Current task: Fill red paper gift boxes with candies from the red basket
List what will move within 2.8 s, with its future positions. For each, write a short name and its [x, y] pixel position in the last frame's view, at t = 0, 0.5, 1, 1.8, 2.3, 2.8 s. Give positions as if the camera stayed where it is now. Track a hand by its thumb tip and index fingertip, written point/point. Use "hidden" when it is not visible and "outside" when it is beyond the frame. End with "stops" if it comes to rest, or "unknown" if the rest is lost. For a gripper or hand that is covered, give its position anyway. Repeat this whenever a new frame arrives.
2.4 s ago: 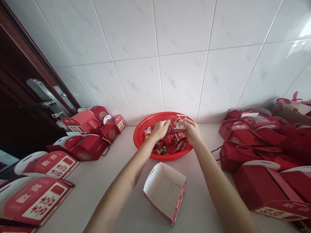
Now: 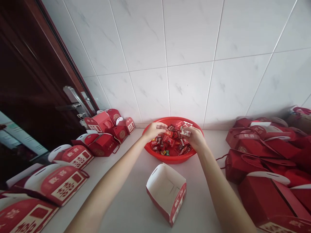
small red wrapped candy: [163, 127] [175, 126] hidden hidden hidden hidden
left hand: [167, 131]/[168, 128] [172, 129]/[174, 125] [162, 141]/[167, 139] [163, 144]/[162, 143] [162, 135]/[161, 136] [161, 130]/[161, 133]

